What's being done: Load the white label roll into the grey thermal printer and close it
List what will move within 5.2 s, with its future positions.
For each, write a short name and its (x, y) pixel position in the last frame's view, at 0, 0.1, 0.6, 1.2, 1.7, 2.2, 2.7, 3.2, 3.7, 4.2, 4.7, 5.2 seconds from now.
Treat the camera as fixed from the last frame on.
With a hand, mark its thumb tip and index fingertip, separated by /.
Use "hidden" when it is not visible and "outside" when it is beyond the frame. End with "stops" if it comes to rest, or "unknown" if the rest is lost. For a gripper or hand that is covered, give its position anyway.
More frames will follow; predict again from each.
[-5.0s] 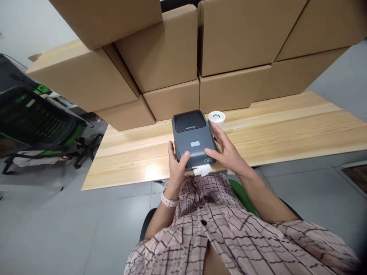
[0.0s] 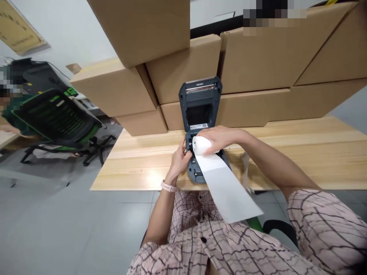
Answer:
grey thermal printer: (202, 131) (202, 135) (202, 135) (202, 135) (202, 134) (202, 134) (203, 137) (206, 137) (207, 153) stops
left hand: (190, 152)/(185, 136) (190, 153)/(185, 136) (191, 152)/(187, 136) (192, 150)/(188, 138) (192, 150)/(187, 138) (192, 149)/(187, 138) (202, 168)/(188, 152) (201, 176)/(182, 156) (195, 165)/(182, 151) (198, 168)/(187, 154) (215, 199)/(215, 199) (182, 173)/(182, 167)
right hand: (204, 155)/(198, 142) (202, 156)/(198, 144) (200, 160)/(193, 147) (206, 186)/(198, 173) (206, 187)/(197, 175) (208, 188)/(199, 178) (224, 157)/(214, 146) (244, 96)/(213, 98) (222, 164)/(225, 143) (224, 166)/(226, 144) (223, 166)/(221, 151) (214, 166)/(207, 161)

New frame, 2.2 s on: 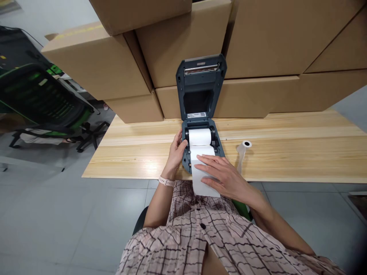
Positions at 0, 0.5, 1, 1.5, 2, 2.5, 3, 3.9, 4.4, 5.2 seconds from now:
grey thermal printer: (200, 123) (200, 125) (203, 125) (203, 143) (203, 144) (203, 145) (202, 144) (206, 127) (199, 123) (200, 121)
large white label roll: (200, 137) (201, 137) (201, 137) (201, 137) (201, 137) (201, 137) (201, 137) (201, 137) (201, 137) (213, 128)
left hand: (187, 139)/(183, 127) (197, 158)/(184, 142) (196, 166)/(178, 146) (190, 155)/(178, 140) (192, 158)/(182, 144) (208, 189)/(207, 189) (176, 163)/(176, 156) (174, 130)/(175, 115) (187, 142)/(183, 128) (186, 144)/(187, 132)
right hand: (201, 178)/(193, 168) (221, 148)/(212, 136) (251, 78)/(215, 81) (218, 155)/(223, 133) (219, 157)/(224, 135) (219, 157)/(218, 141) (209, 157)/(203, 151) (242, 126)/(231, 95) (213, 75)/(217, 53) (220, 142)/(198, 113)

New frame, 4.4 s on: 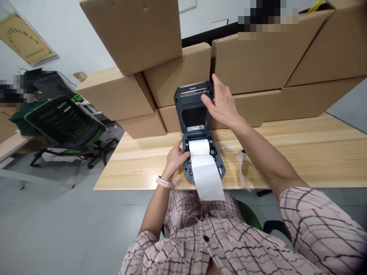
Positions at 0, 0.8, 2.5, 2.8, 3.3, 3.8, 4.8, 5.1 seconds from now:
large white label roll: (199, 147) (208, 139) (224, 135) stops
small, nearly used paper roll: (242, 156) (242, 156) (207, 156) (199, 155) (198, 153) (200, 155) stops
right hand: (203, 98)/(205, 81) (215, 151)/(195, 127) (211, 157)/(199, 152) (197, 156)/(190, 151) (202, 170)/(194, 165) (207, 187)/(194, 169) (208, 178)/(196, 172) (208, 180)/(196, 172)

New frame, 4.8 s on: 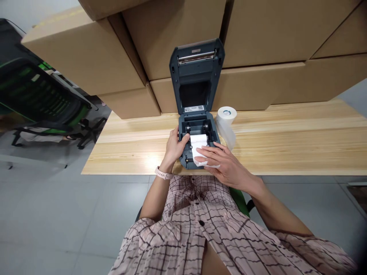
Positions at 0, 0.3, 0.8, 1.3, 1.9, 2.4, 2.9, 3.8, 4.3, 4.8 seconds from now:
grey thermal printer: (197, 118) (197, 117) (197, 119) (198, 138) (198, 139) (200, 139) (200, 138) (200, 133) (197, 120) (196, 120)
small, nearly used paper roll: (198, 140) (199, 139) (206, 174) (206, 174) (206, 174) (206, 174) (205, 176) (202, 159) (198, 140) (197, 140)
left hand: (188, 134)/(185, 125) (190, 135)/(180, 124) (200, 163)/(173, 141) (193, 167)/(170, 141) (194, 152)/(182, 135) (194, 156)/(183, 138) (209, 169)/(209, 178) (209, 171)/(206, 182) (208, 172)/(204, 184) (176, 151)/(177, 158)
right hand: (205, 165)/(193, 159) (204, 167)/(192, 159) (234, 18)/(218, 25) (217, 150)/(205, 140) (213, 152)/(218, 131) (214, 153)/(221, 133) (215, 152)/(223, 132) (215, 162)/(227, 123) (209, 67)/(224, 15) (195, 139)/(191, 139)

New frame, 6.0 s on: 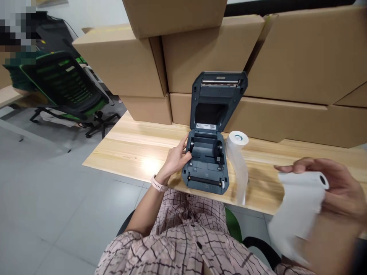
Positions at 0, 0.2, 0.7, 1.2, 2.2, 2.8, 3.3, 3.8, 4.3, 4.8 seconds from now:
grey thermal printer: (206, 137) (207, 137) (208, 138) (207, 139) (206, 136) (206, 137) (207, 137) (207, 138) (209, 139) (207, 160)
large white label roll: (237, 143) (237, 143) (237, 143) (237, 143) (204, 150) stops
small, nearly used paper roll: (304, 182) (270, 161) (254, 163) stops
left hand: (189, 154)/(190, 134) (189, 153)/(189, 134) (188, 152)/(189, 136) (189, 153)/(190, 134) (188, 153)/(190, 135) (190, 153)/(191, 137) (190, 151)/(189, 138) (201, 175)/(185, 151) (201, 185)/(184, 155) unknown
right hand: (300, 179)/(303, 157) (270, 166)/(273, 149) (260, 163)/(257, 151) (237, 150)/(229, 135) (199, 160)/(200, 148) (196, 196)/(192, 174) (193, 196)/(188, 174) (219, 176)/(209, 159) (260, 51)/(230, 63) (222, 171)/(223, 145)

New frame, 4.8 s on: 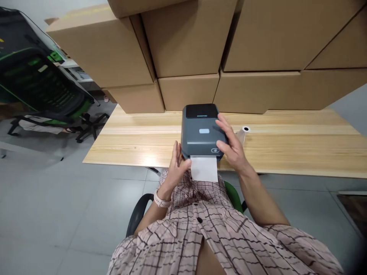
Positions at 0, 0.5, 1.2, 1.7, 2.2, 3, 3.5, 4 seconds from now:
grey thermal printer: (202, 131) (202, 132) (202, 133) (202, 132) (202, 132) (203, 134) (203, 131) (201, 113)
right hand: (217, 139)/(214, 117) (216, 146)/(224, 127) (216, 151)/(224, 134) (219, 154)/(224, 132) (203, 148)/(200, 142) (220, 157)/(228, 133) unknown

